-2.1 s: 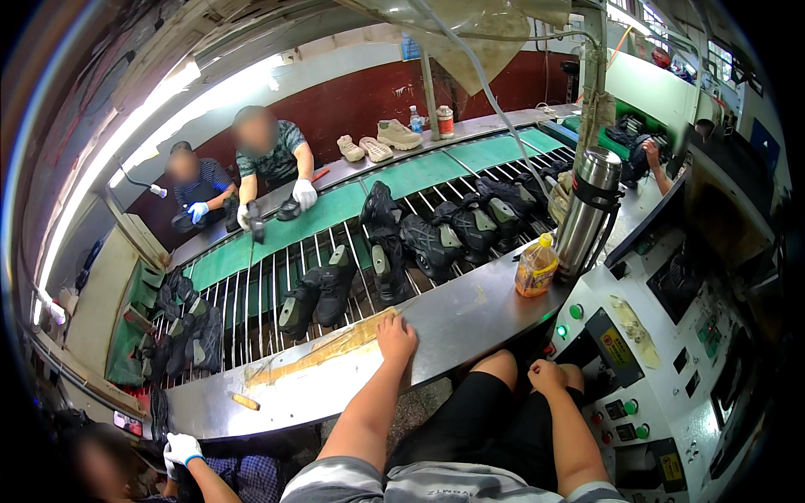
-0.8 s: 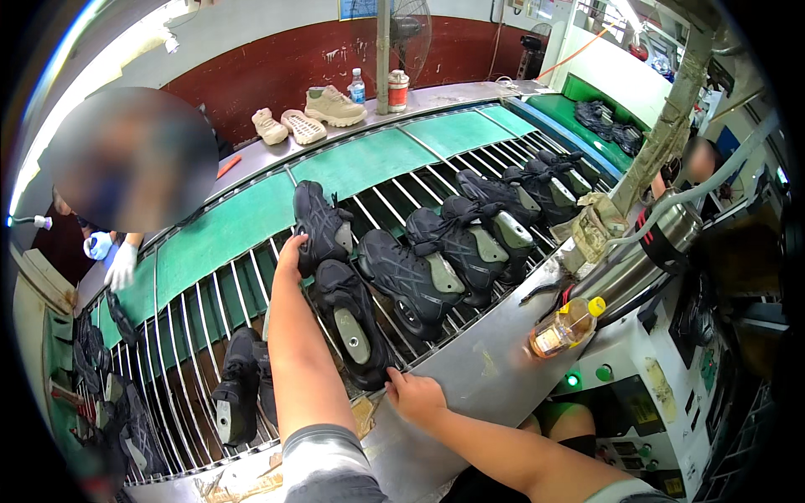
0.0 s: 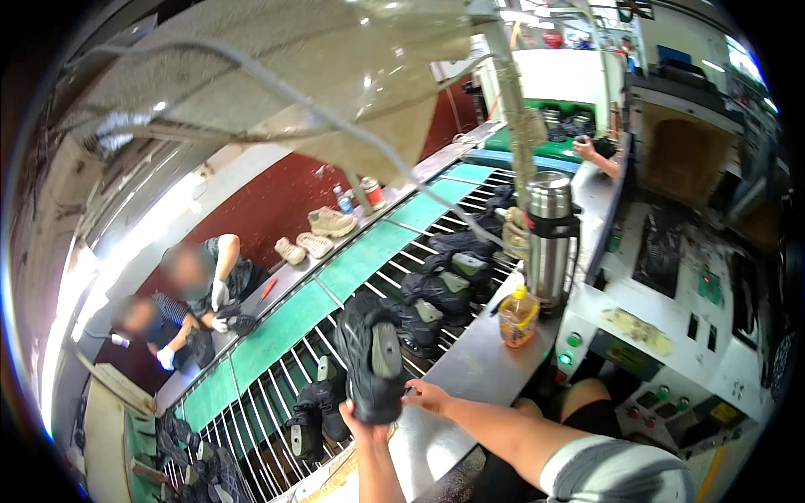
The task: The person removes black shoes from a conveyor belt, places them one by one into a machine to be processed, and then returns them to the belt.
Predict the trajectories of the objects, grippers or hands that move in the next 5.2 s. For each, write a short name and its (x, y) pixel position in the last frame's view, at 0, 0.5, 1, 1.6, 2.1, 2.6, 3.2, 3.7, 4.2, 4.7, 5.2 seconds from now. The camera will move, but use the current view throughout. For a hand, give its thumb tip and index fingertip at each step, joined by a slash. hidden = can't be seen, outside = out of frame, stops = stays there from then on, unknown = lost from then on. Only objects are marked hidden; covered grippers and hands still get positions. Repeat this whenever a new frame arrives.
black shoe on a green last: (371, 358) (642, 371) (760, 325) (753, 293) stops
black shoe on a green last: (660, 248) (660, 248) (660, 248) (660, 248) (660, 248) (660, 248) (660, 234) (686, 241) (562, 346) (370, 480) (369, 426)
left hand: (346, 401)/(373, 377) (594, 409)/(606, 402) (541, 406)/(544, 406) (565, 414)/(563, 409) (667, 427)/(665, 426) (560, 399)/(563, 396) (380, 491)/(379, 490) (390, 483)/(389, 482) (493, 465)/(475, 429) outside (375, 448)/(348, 441)
right hand: (401, 401)/(404, 385) (661, 387)/(625, 362) (770, 316)/(782, 304) (752, 284)/(763, 275) unknown

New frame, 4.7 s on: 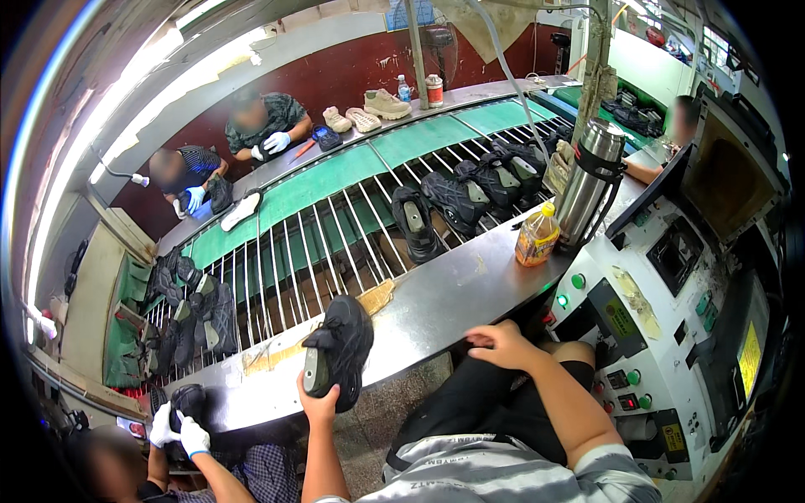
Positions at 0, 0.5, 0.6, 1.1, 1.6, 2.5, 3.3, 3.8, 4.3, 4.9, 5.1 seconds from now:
black shoe on a green last: (739, 353) (739, 353) (739, 353) (739, 353) (739, 353) (739, 353) (739, 353) (739, 353) (745, 345) (752, 353) (744, 371)
black shoe on a green last: (338, 352) (355, 294) (357, 283) (362, 245) (384, 236) stops
left hand: (336, 386)/(307, 370) (356, 318)/(332, 304) (358, 295)/(336, 285) (371, 252)/(345, 245) (422, 304)/(400, 288) (439, 285)/(416, 276) (432, 287)/(411, 276) (429, 288)/(411, 278) (442, 316)/(437, 301) (454, 320)/(448, 309) (469, 335)/(465, 319)
right hand: (473, 353)/(469, 335) (578, 377)/(580, 377) (574, 375)/(578, 373) (572, 356)/(581, 349) (576, 357)/(582, 353) (574, 359)/(580, 358) (573, 359)/(581, 357) (573, 365)/(578, 364) (734, 354)/(755, 349) (731, 369)/(748, 384) (722, 373)/(733, 393)

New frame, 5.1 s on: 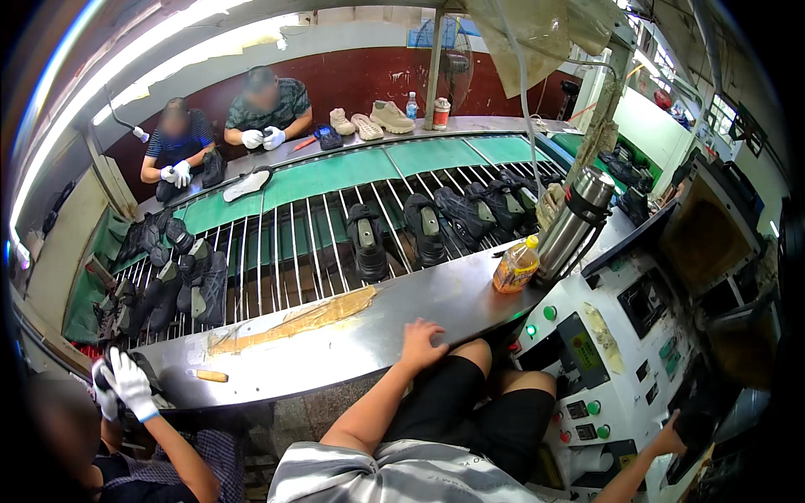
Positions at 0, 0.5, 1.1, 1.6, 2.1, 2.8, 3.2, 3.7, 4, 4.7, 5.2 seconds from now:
black shoe on a green last: (702, 412) (419, 289) (323, 280) (345, 235) (348, 243) (360, 242) stops
small dark pad: hidden hidden (559, 343) (618, 330) (662, 316) (654, 300) hidden hidden hidden hidden hidden
left hand: (440, 346)/(439, 330) (382, 334)/(391, 302) (326, 294)/(304, 279) (348, 258)/(325, 247) (341, 257)/(315, 256) (391, 306)/(389, 299) (526, 335)/(534, 339) (505, 351)/(516, 360) (512, 354)/(521, 362) (519, 354)/(524, 362) (521, 353)/(525, 361)
right hand: (680, 412)/(689, 432) (430, 358)/(440, 328) (566, 360)/(566, 352) (622, 380)/(622, 380) (658, 315)/(664, 312) (652, 303)/(663, 300) (545, 360)/(548, 357) (516, 378)/(518, 377) (523, 378)/(526, 375) (519, 379)/(522, 375) (521, 375)/(521, 370)

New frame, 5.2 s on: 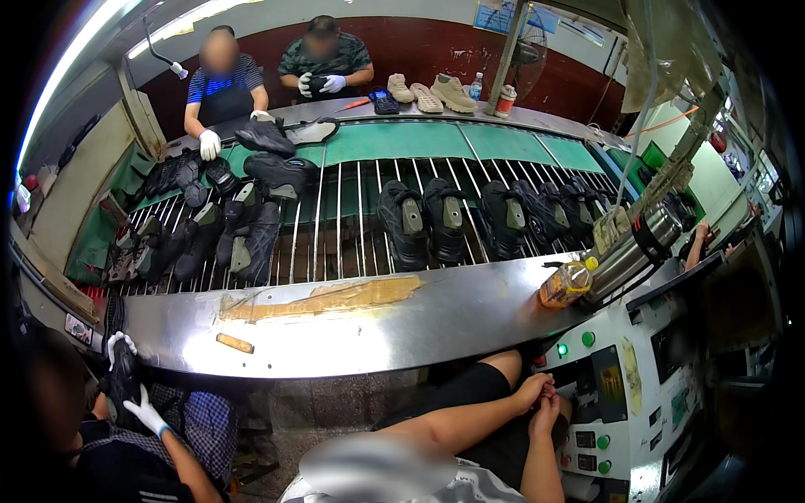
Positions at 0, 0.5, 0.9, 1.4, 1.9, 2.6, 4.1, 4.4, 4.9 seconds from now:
black shoe on a green last: (122, 381) (122, 381) (122, 381) (122, 381) (385, 225) (377, 274) (691, 448) stops
left hand: (549, 373)/(551, 382) (553, 381)/(554, 386) (554, 383)/(556, 387) (517, 357)/(520, 352) (348, 244)/(347, 214) (329, 282)/(335, 270) (516, 409)/(516, 406) (552, 438)/(551, 435) (575, 468)/(571, 467)
right hand: (543, 395)/(545, 390) (546, 396)/(546, 391) (547, 397)/(548, 393) (539, 407)/(543, 403) (536, 407)/(540, 402) (535, 404)/(539, 399) (695, 438)/(705, 443) (655, 493)/(658, 493) outside

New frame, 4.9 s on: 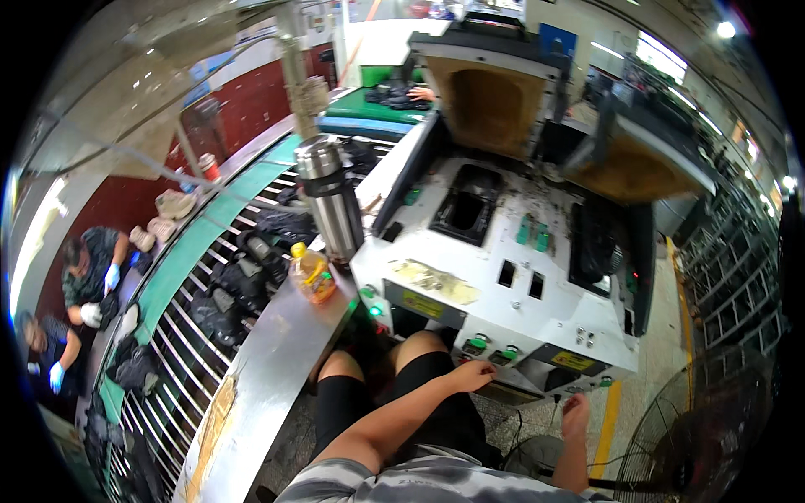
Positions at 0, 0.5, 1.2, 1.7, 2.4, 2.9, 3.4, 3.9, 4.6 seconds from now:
black shoe on a green last: (136, 371) (136, 371) (136, 371) (143, 362) (196, 421) (280, 451) (345, 363) (489, 180) (464, 192)
left hand: (494, 374)/(494, 374) (239, 394)/(240, 391) (172, 354)/(176, 363) (167, 357)/(171, 365) (237, 446)/(246, 459) (339, 489)/(338, 489) (298, 429)/(294, 439) (300, 382)/(304, 393) (352, 341)/(346, 328)
right hand: (579, 395)/(575, 400) (301, 395)/(304, 392) (263, 395)/(270, 393) (259, 397)/(266, 395) (255, 392)/(261, 386) (277, 452)/(275, 412) (372, 372)/(372, 328) (490, 170)/(525, 149) (478, 317)/(480, 308)

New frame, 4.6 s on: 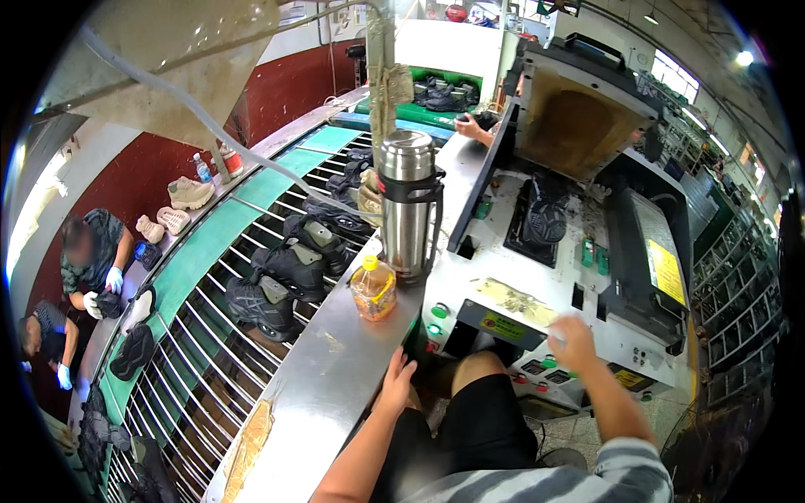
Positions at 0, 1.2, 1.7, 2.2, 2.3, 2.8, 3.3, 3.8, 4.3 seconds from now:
black shoe on a green last: hidden hidden (644, 279) (644, 279) (644, 279) (646, 280) (650, 281) (663, 266) (677, 311)
right hand: (552, 339)/(554, 329) (531, 457)/(534, 455) (529, 457)/(532, 456) (624, 340)/(630, 331) (641, 301)/(657, 283) (644, 265)/(664, 250) (646, 270)/(673, 258) (649, 283)/(677, 275) (644, 329)/(666, 327)

